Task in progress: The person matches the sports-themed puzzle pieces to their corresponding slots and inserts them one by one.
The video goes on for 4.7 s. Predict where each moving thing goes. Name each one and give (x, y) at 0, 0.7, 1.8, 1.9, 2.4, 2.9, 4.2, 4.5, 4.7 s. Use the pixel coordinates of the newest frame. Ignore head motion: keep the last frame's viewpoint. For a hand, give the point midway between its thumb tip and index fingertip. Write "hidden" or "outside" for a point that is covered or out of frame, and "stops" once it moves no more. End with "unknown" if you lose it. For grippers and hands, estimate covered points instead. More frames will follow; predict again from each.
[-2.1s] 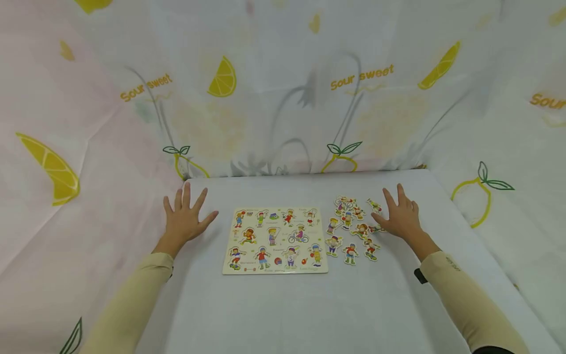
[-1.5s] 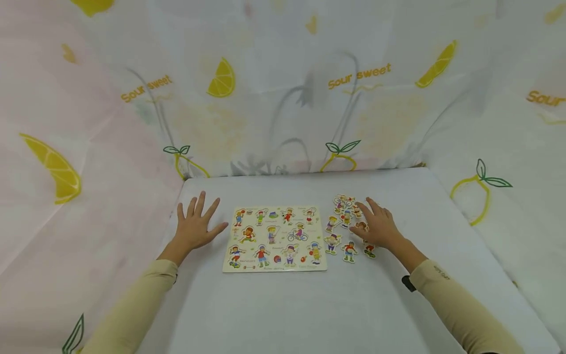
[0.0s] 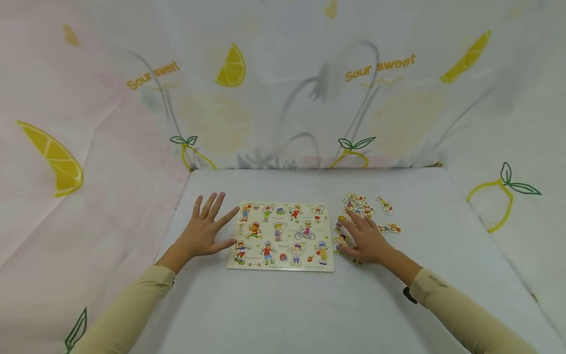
puzzle piece of child in white shirt and blue shorts: (340, 244) (339, 246) (339, 246) (339, 247) (340, 246) (338, 241) (329, 237) stops
left hand: (231, 225) (241, 228) (232, 245) (234, 244) (233, 244) (233, 245) (237, 246) (237, 242) (238, 238)
right hand: (334, 234) (334, 246) (334, 247) (335, 245) (335, 247) (334, 241) (325, 237) stops

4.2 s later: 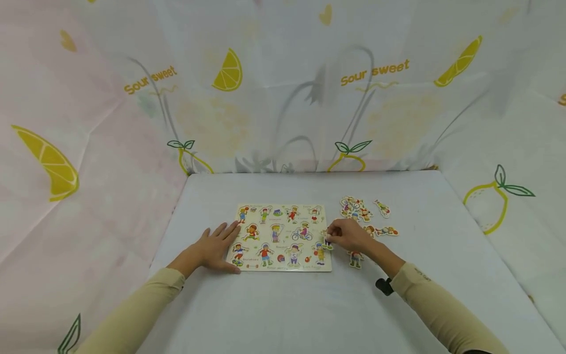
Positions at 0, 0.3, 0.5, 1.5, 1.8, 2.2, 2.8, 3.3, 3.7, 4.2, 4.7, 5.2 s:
puzzle piece of child in white shirt and blue shorts: (326, 240) (326, 240) (323, 237) (304, 242) (299, 242) (296, 242) (294, 242) stops
right hand: (323, 239) (323, 239) (321, 236) (299, 241) (294, 242) (290, 243) stops

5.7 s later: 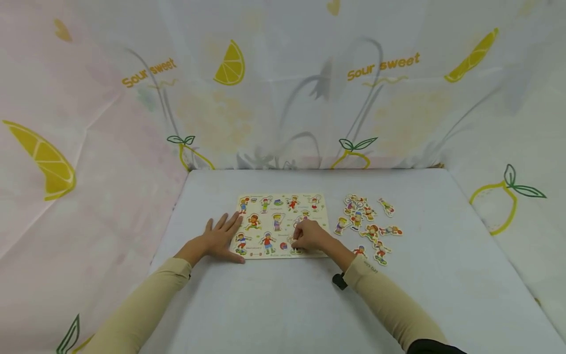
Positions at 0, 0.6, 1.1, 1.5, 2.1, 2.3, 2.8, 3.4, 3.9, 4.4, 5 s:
right hand: (289, 246) (286, 241) (290, 222) unknown

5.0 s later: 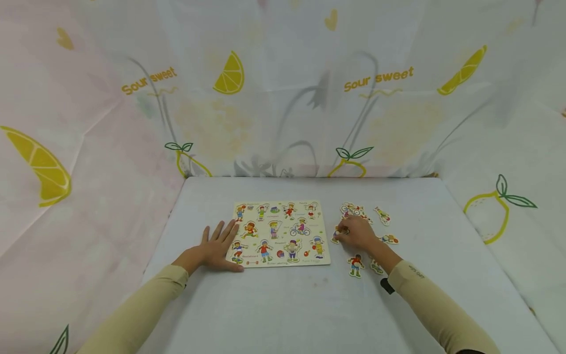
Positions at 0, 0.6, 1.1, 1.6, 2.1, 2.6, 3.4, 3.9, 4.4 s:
puzzle piece of blond child in purple shirt: (338, 234) (338, 235) (337, 235) (338, 237) (337, 239) (337, 239) (326, 226) (315, 226) (306, 228)
right hand: (333, 235) (333, 234) (332, 237) (331, 239) (332, 239) (333, 240) (321, 226) (311, 230) (301, 232)

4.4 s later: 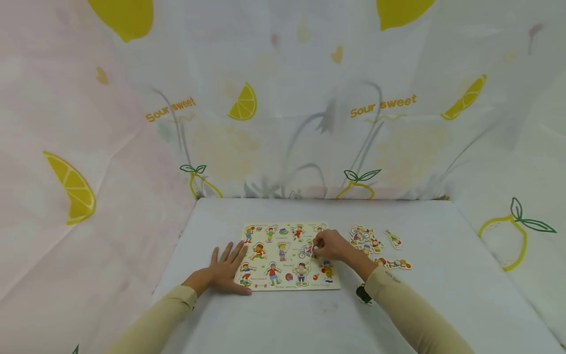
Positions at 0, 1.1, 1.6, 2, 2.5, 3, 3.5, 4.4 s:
puzzle piece of blond child in purple shirt: (315, 247) (289, 249) (283, 251) stops
right hand: (310, 252) (283, 251) (276, 254) stops

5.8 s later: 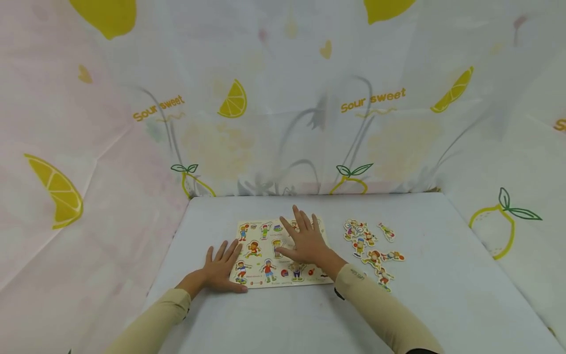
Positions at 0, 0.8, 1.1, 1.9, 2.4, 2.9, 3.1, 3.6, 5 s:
right hand: (274, 233) (292, 225) (297, 225) (316, 223) (326, 219) (334, 218) (338, 217) (344, 223) (348, 234)

